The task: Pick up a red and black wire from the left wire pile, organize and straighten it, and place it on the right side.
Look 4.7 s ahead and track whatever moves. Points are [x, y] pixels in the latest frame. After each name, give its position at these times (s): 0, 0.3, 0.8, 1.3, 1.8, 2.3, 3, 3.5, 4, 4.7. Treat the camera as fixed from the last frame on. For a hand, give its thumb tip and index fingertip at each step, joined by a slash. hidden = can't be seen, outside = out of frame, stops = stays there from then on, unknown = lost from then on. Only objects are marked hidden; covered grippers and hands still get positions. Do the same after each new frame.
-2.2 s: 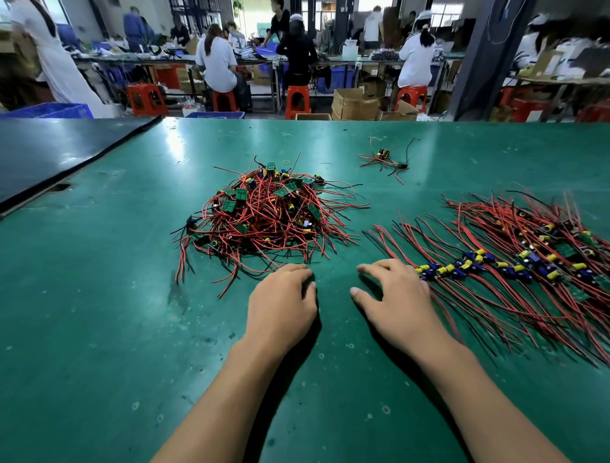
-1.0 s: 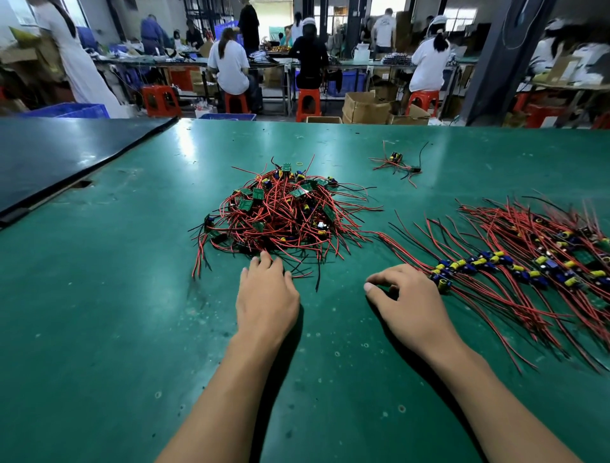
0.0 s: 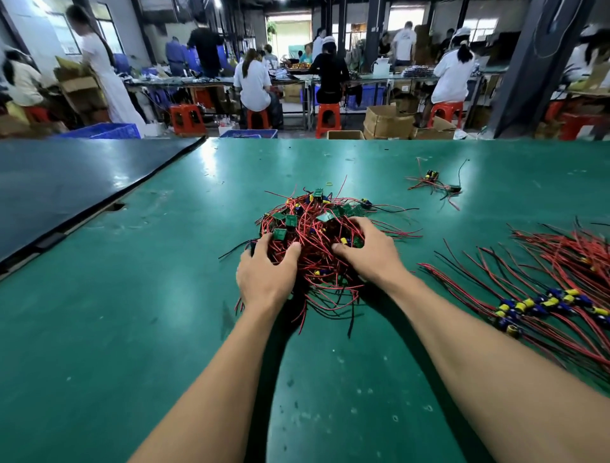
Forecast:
tangled pile of red and black wires: [313, 241] [311, 262] [312, 290] stops
small circuit module with red and black wires: [366, 204] [366, 204] [366, 204] [379, 235] [388, 212] [422, 325] [443, 352] [459, 368] [461, 376] [455, 387]
left hand: [297, 242]/[270, 232] [296, 271]/[263, 256] [359, 292]/[347, 265] [417, 325]/[412, 319] [411, 320]/[416, 310] [411, 303]/[422, 325] [444, 354]/[430, 327] [437, 339]/[448, 340] [430, 346]/[450, 358] [443, 358]/[456, 375]
right hand: [331, 246]/[349, 220] [336, 278]/[353, 246] [406, 236]/[416, 235] [385, 243]/[391, 234] [394, 218]/[395, 219] [402, 351]/[408, 337] [424, 314]/[407, 319] [428, 338]/[423, 323] [429, 339]/[412, 328] [476, 287]/[484, 290]

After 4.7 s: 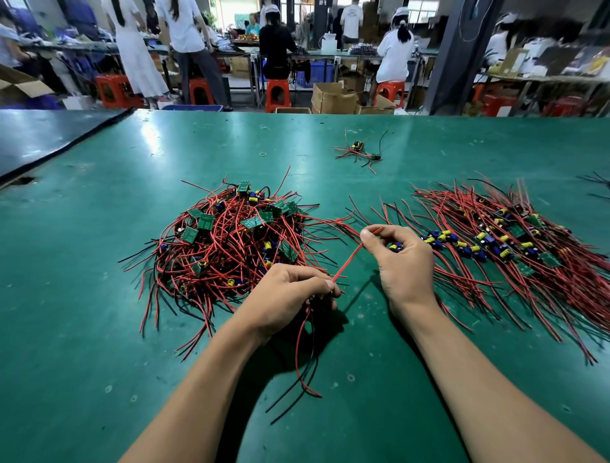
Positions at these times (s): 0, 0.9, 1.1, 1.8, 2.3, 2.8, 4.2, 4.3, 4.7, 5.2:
small circuit module with red and black wires: [319, 295] [316, 270] [313, 255] [326, 259] [337, 278] [321, 289] [312, 293] [313, 293] [321, 294] [324, 303]
left hand: [329, 285]/[338, 296] [314, 249]/[321, 252] [308, 234]/[316, 241] [316, 241]/[331, 257] [335, 276]/[335, 272] [329, 274]/[337, 277] [328, 272]/[338, 284] [330, 271]/[338, 282] [330, 273]/[329, 289] [338, 282]/[341, 297]
right hand: [363, 231]/[368, 232] [321, 268]/[325, 269] [306, 274]/[323, 273] [334, 241]/[325, 260] [328, 250]/[329, 266] [322, 258]/[322, 265] [330, 270]/[323, 266] [328, 267]/[322, 264] [330, 250]/[333, 260] [360, 235]/[357, 243]

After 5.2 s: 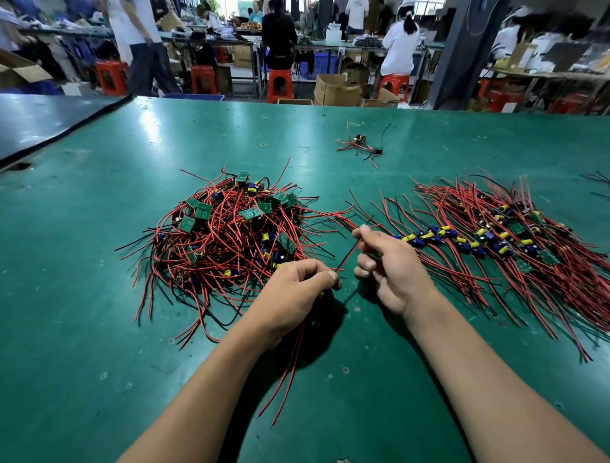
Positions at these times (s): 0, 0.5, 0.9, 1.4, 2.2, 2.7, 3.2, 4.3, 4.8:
small circuit module with red and black wires: [320, 295] [320, 300] [318, 301] [311, 289] [312, 291] [319, 303] [327, 270] hidden [395, 254]
left hand: [335, 275]/[338, 290] [339, 282]/[340, 297] [337, 283]/[338, 297] [325, 269]/[334, 278] [332, 271]/[336, 286] [340, 282]/[343, 299] [304, 233]/[331, 253] [302, 260]/[301, 247] [305, 249]/[311, 250]
right hand: [358, 228]/[356, 236] [361, 233]/[354, 243] [362, 234]/[366, 241] [349, 235]/[346, 237] [359, 223]/[361, 231] [371, 225]/[374, 237] [383, 201]/[362, 234] [351, 254]/[357, 237] [315, 262]/[306, 256]

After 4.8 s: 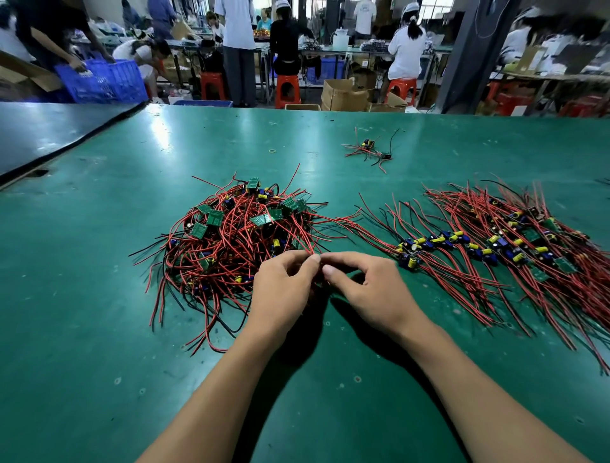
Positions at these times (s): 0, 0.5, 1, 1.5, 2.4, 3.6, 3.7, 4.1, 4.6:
small circuit module with red and black wires: [317, 272] [320, 246] [360, 244] [350, 265] [381, 223] [354, 264] [353, 262] [338, 280] [336, 286]
left hand: [316, 255]/[321, 255] [351, 286]/[346, 296] [345, 270]/[337, 284] [334, 266]/[331, 270] [330, 260]/[335, 259] [353, 274]/[356, 282] [357, 271]/[361, 285] [348, 265]/[356, 274] [342, 273]/[353, 280]
right hand: [326, 268]/[317, 261] [338, 260]/[336, 237] [371, 228]/[359, 241] [354, 265]/[349, 242] [382, 209]/[378, 211] [349, 240]/[341, 244] [348, 242]/[342, 244] [341, 245]/[342, 253] [350, 241]/[349, 262]

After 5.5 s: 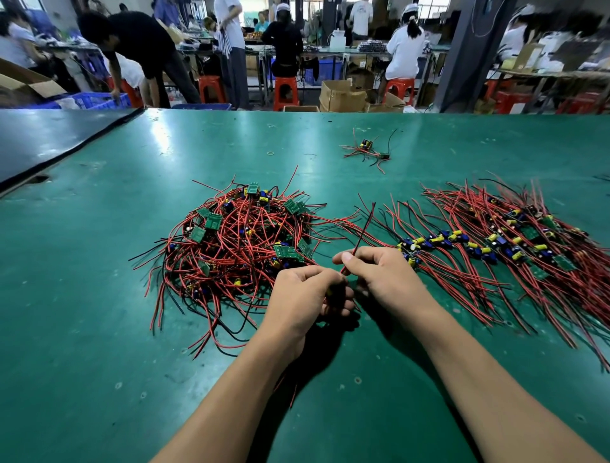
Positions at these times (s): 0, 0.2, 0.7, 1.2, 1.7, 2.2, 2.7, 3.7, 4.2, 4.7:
small circuit module with red and black wires: [335, 291] [335, 292] [338, 295] [332, 291] [338, 296] [338, 296] [341, 297] [312, 249] [331, 244] [347, 286]
left hand: [340, 280]/[346, 287] [342, 281]/[347, 288] [346, 286]/[354, 290] [339, 275]/[346, 281] [345, 284]/[349, 289] [348, 283]/[352, 287] [351, 287]/[357, 294] [304, 225]/[307, 244] [334, 259]/[329, 245] [346, 267]/[348, 270]
right hand: [342, 254]/[334, 264] [353, 245]/[348, 257] [387, 229]/[374, 238] [339, 261]/[335, 264] [362, 240]/[357, 252] [382, 226]/[368, 233] [387, 225]/[395, 240] unknown

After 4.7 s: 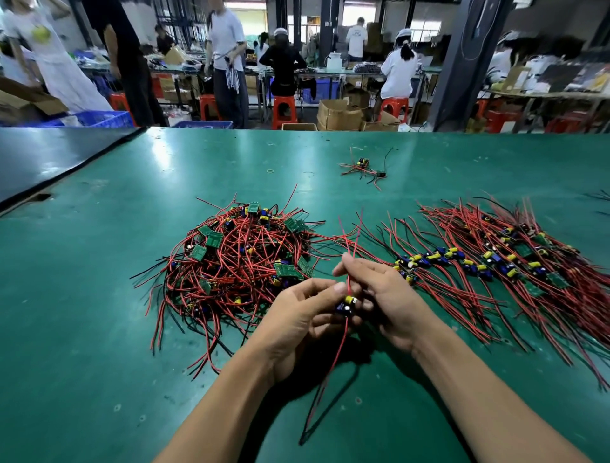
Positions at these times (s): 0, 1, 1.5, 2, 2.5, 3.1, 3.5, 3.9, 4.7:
small circuit module with red and black wires: [348, 305] [337, 309] [341, 309] [340, 318] [341, 315] [338, 320] [338, 313] [343, 318] [341, 302]
left hand: [347, 287]/[348, 289] [335, 299]/[340, 297] [338, 301]/[341, 299] [341, 302]/[350, 306] [348, 304]/[356, 309] [346, 307]/[353, 314] [338, 297]/[347, 302] [348, 307]/[357, 313] [300, 261]/[330, 270]
right hand: [343, 256]/[336, 273] [329, 279]/[337, 282] [328, 285]/[332, 285] [329, 289]/[328, 289] [373, 247]/[372, 256] [386, 241]/[383, 254] [329, 278]/[325, 291] [368, 252]/[362, 261] [351, 252]/[350, 269]

